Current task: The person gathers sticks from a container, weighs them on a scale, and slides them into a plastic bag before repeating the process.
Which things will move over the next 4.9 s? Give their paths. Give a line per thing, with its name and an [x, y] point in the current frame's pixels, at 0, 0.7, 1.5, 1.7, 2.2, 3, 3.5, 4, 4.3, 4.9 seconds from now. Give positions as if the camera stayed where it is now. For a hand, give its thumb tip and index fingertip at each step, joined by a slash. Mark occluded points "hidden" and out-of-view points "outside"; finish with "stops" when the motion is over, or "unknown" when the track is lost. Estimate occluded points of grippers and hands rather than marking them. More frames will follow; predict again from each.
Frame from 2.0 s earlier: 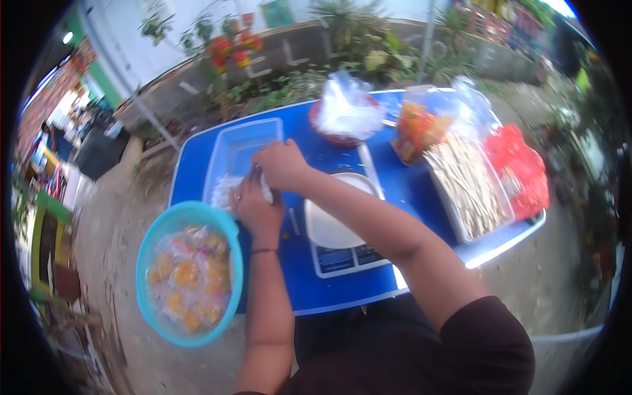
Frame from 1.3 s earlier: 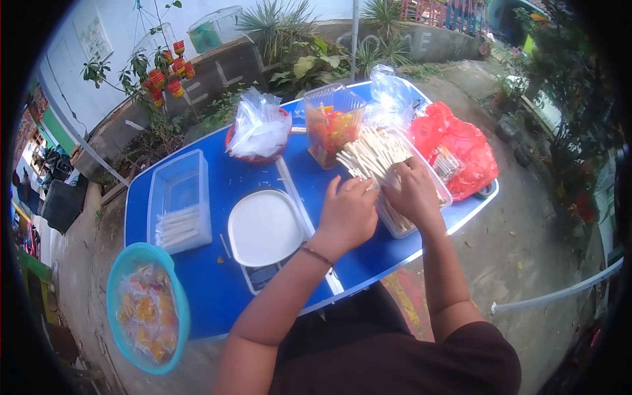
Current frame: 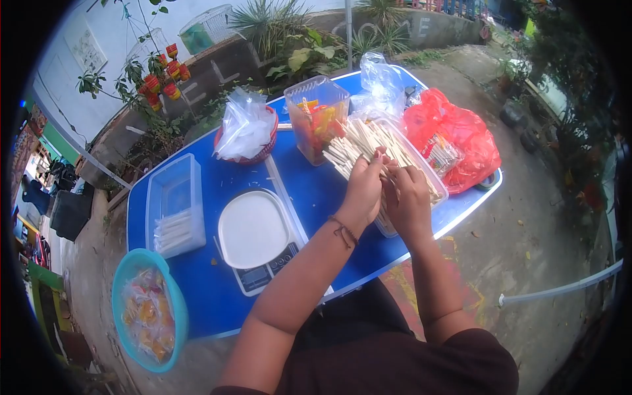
bundle of pale sticks: [363, 156] [294, 134] [203, 210] [217, 218] [232, 218] [230, 212] [237, 220] stops
left hand: [378, 152]/[384, 152] [292, 122]/[307, 126] [209, 215]/[225, 215] [222, 214]/[236, 214] [236, 217]/[245, 210] [230, 214]/[242, 201] [239, 215]/[247, 204] [242, 216]/[249, 203] stops
right hand: [387, 180]/[391, 167] [361, 202]/[357, 187] [251, 242]/[246, 226] [249, 247]/[248, 228] [252, 246]/[242, 226] [250, 235]/[254, 230] [249, 228]/[255, 226] [253, 226]/[259, 224] stops

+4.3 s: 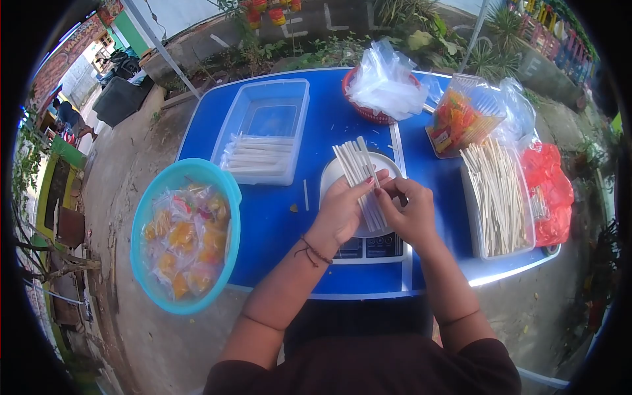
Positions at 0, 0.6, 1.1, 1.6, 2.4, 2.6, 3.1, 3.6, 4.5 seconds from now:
bundle of pale sticks: [360, 182] [359, 184] [356, 183] [347, 183] [351, 182] [346, 181] [346, 181] [352, 182] [344, 180]
left hand: [370, 178]/[377, 167] [371, 180]/[375, 170] [369, 180]/[370, 169] [353, 171]/[353, 159] [359, 176]/[359, 160] [356, 173]/[355, 158] [355, 173]/[356, 158] [364, 178]/[363, 159] [354, 172]/[352, 155]
right hand: [380, 193]/[385, 192] [381, 192]/[386, 192] [385, 192]/[388, 192] [390, 191]/[396, 194] [385, 194]/[392, 198] [388, 192]/[395, 196] [385, 195]/[391, 198] [377, 200]/[385, 204] [387, 193]/[397, 199]

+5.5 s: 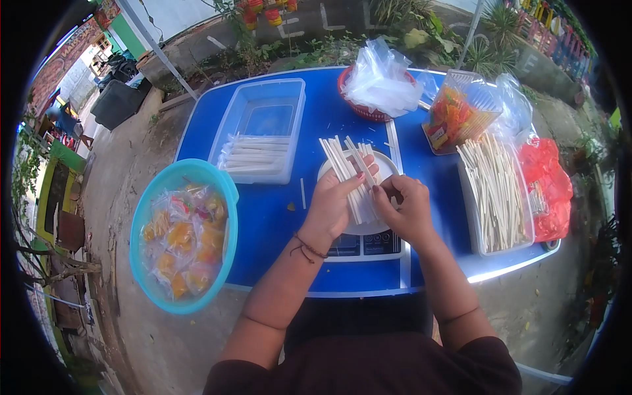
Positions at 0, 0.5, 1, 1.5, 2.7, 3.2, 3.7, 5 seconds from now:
right hand: [376, 191]/[384, 197] [381, 188]/[389, 193] [372, 197]/[380, 200] [370, 198]/[378, 201] [366, 200]/[372, 201] [369, 198]/[375, 197] [376, 191]/[378, 195] [373, 195]/[379, 197]

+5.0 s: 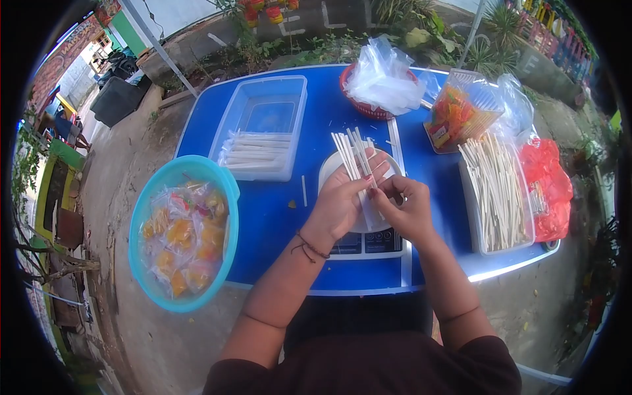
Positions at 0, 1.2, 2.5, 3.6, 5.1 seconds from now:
bundle of pale sticks: [357, 175] [352, 176] [353, 174] [347, 172] [418, 164]
left hand: [368, 178]/[372, 152] [362, 171]/[367, 154] [367, 172]/[367, 155] [360, 168]/[363, 153] [425, 173]/[436, 164]
right hand: [375, 193]/[381, 195] [374, 192]/[381, 196] [380, 187]/[382, 193] [379, 188]/[386, 193] [424, 207]/[427, 187]

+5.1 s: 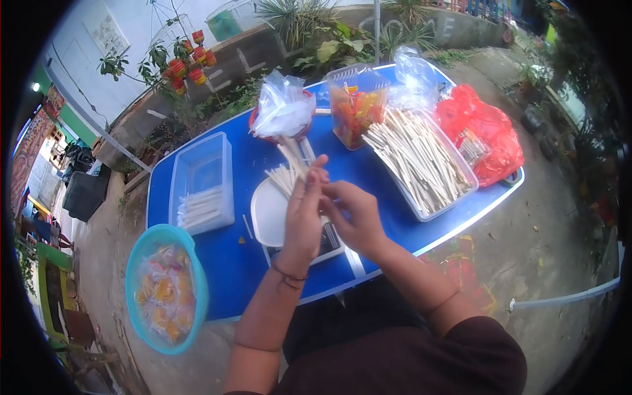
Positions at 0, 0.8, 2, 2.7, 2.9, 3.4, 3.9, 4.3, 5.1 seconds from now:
bundle of pale sticks: [302, 170] [405, 156] hidden hidden hidden hidden hidden hidden hidden
bundle of pale sticks: [285, 185] [285, 185] [276, 188] [274, 190] [269, 190] [261, 193] [255, 199] [247, 199] [245, 203]
left hand: [309, 174]/[322, 162] [398, 181]/[390, 158] [267, 213]/[275, 201] [271, 214]/[274, 202] [270, 209]/[273, 201] [262, 201]/[271, 198] [254, 202]/[261, 191] [244, 203]/[253, 190] [248, 208]/[259, 206]
right hand: [322, 202]/[317, 185] [414, 167]/[410, 152] [288, 200]/[282, 186] [285, 201]/[285, 191] [281, 205]/[281, 196] [275, 211]/[271, 204] [284, 208]/[279, 202] [284, 210]/[292, 206] [289, 205]/[293, 203]

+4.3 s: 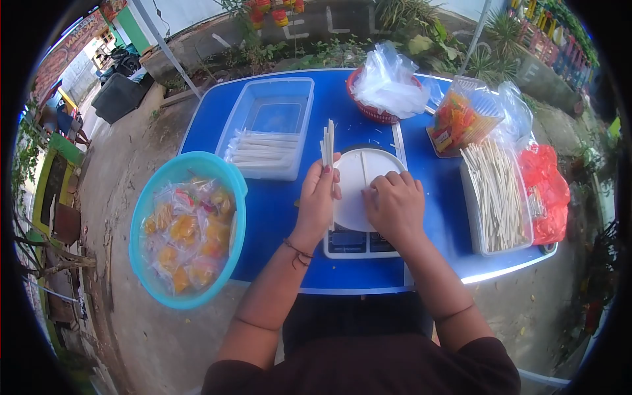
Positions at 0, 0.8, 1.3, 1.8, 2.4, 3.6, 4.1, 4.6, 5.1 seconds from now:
bundle of pale sticks: [329, 163] [339, 170] [344, 169] [347, 171] [352, 169] [372, 175] [371, 171] [366, 173] [366, 174]
left hand: [328, 167]/[339, 157] [347, 180]/[355, 180] [350, 177]/[358, 174] [353, 177]/[361, 176] [357, 180]/[366, 168] [372, 189]/[381, 171] [374, 189]/[381, 168] [369, 186]/[381, 175] [369, 188]/[380, 182]
right hand: [369, 192]/[379, 192] [375, 189]/[379, 188] [376, 189]/[381, 187] [375, 190]/[380, 188] [368, 188]/[367, 179] [372, 196]/[364, 174] [371, 199]/[366, 179] [365, 200]/[362, 178] [364, 201]/[359, 178]

